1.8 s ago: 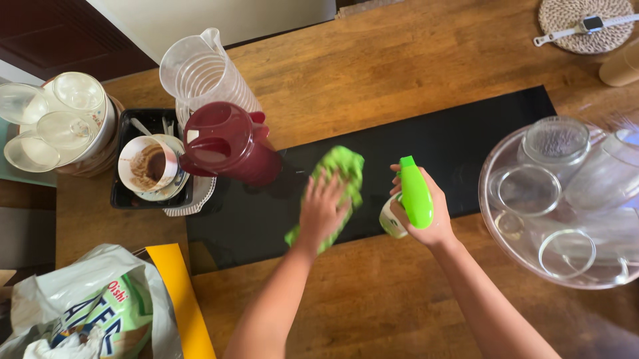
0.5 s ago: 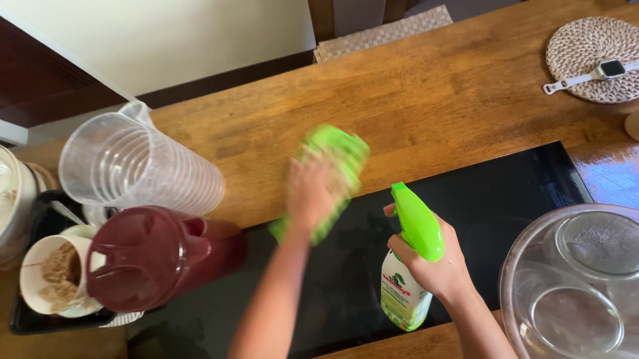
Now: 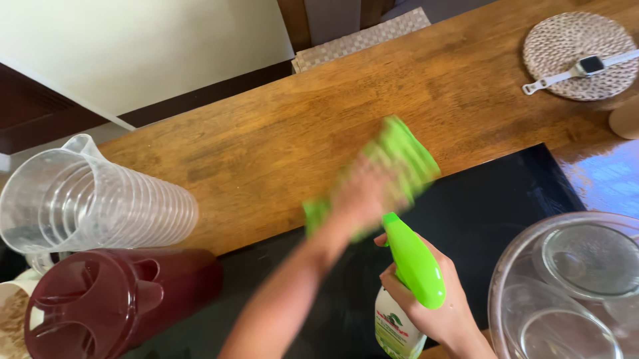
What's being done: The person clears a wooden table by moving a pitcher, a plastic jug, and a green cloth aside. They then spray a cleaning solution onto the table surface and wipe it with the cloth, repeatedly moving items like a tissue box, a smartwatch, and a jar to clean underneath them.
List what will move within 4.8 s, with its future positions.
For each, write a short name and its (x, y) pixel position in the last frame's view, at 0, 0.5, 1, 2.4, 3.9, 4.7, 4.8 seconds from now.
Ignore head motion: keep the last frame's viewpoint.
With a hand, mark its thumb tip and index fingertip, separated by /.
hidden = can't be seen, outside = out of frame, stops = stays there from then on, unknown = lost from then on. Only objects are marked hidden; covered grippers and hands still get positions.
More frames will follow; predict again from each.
green striped cloth: (384, 175) (399, 156) (418, 178) outside outside stops
spray bottle with green nozzle: (407, 289) (422, 295) (433, 300) outside outside outside outside
maroon lidded pitcher: (115, 299) (115, 299) (115, 299) (115, 299) outside outside outside
left hand: (406, 198)/(408, 165) (404, 159)/(414, 137) (435, 199)/(442, 171) (343, 344)/(340, 306) outside outside outside
right hand: (386, 278)/(380, 244) (401, 290)/(391, 248) (413, 298)/(402, 253) outside outside outside outside

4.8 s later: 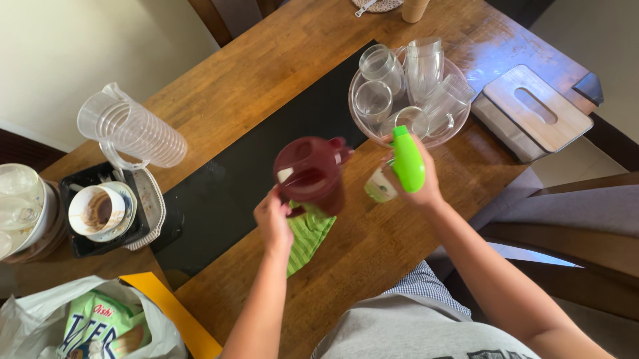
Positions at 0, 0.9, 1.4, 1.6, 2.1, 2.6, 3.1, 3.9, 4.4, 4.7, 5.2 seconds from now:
spray bottle with green nozzle: (397, 170) (418, 181) (320, 187) (295, 173) (273, 149) (265, 147) (252, 151) (250, 145) (257, 143) (290, 152) (316, 151)
maroon lidded pitcher: (310, 175) (397, 179) stops
clear ribbed plastic jug: (130, 130) (130, 130) (130, 130) (130, 130) (130, 130) (130, 130) (130, 130) (140, 133) (175, 110) (281, 87) (331, 102)
left hand: (275, 188)/(286, 197) (351, 156)/(352, 157) (163, 160)/(155, 156) (137, 155)/(122, 151) (180, 135)/(163, 130) (200, 145)/(182, 138) (196, 149)/(178, 142) (138, 151)/(104, 151) (177, 131)/(177, 136) (268, 118)/(267, 118) (314, 134)/(308, 134)
right hand: (384, 169)/(386, 141) (398, 172)/(395, 142) (301, 190)/(299, 162) (277, 174)/(275, 146) (252, 149)/(256, 121) (244, 149)/(250, 121) (231, 151)/(234, 123) (227, 147)/(233, 117) (235, 144)/(242, 116) (272, 147)/(277, 121) (302, 142)/(304, 124)

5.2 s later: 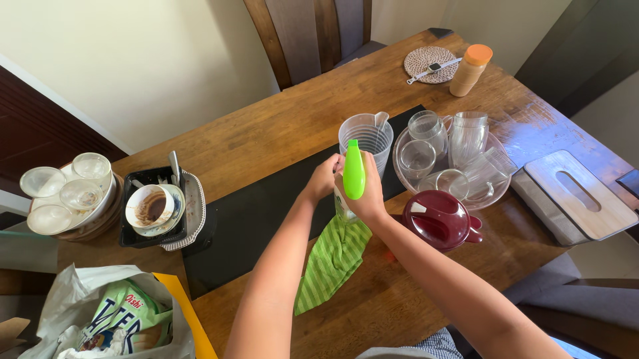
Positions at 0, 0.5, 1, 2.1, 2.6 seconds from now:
green striped cloth: (330, 261) (330, 261) (338, 256) (227, 151) (207, 129)
spray bottle with green nozzle: (350, 182) (348, 186) (311, 176) (277, 165) (278, 141)
left hand: (348, 170)/(342, 169) (338, 176)/(337, 166) (349, 264)/(349, 240) (225, 139)/(228, 143) (218, 124)/(208, 117)
right hand: (339, 173)/(344, 158) (335, 178)/(340, 159) (298, 169)/(303, 149) (264, 157)/(261, 145) (269, 136)/(267, 124)

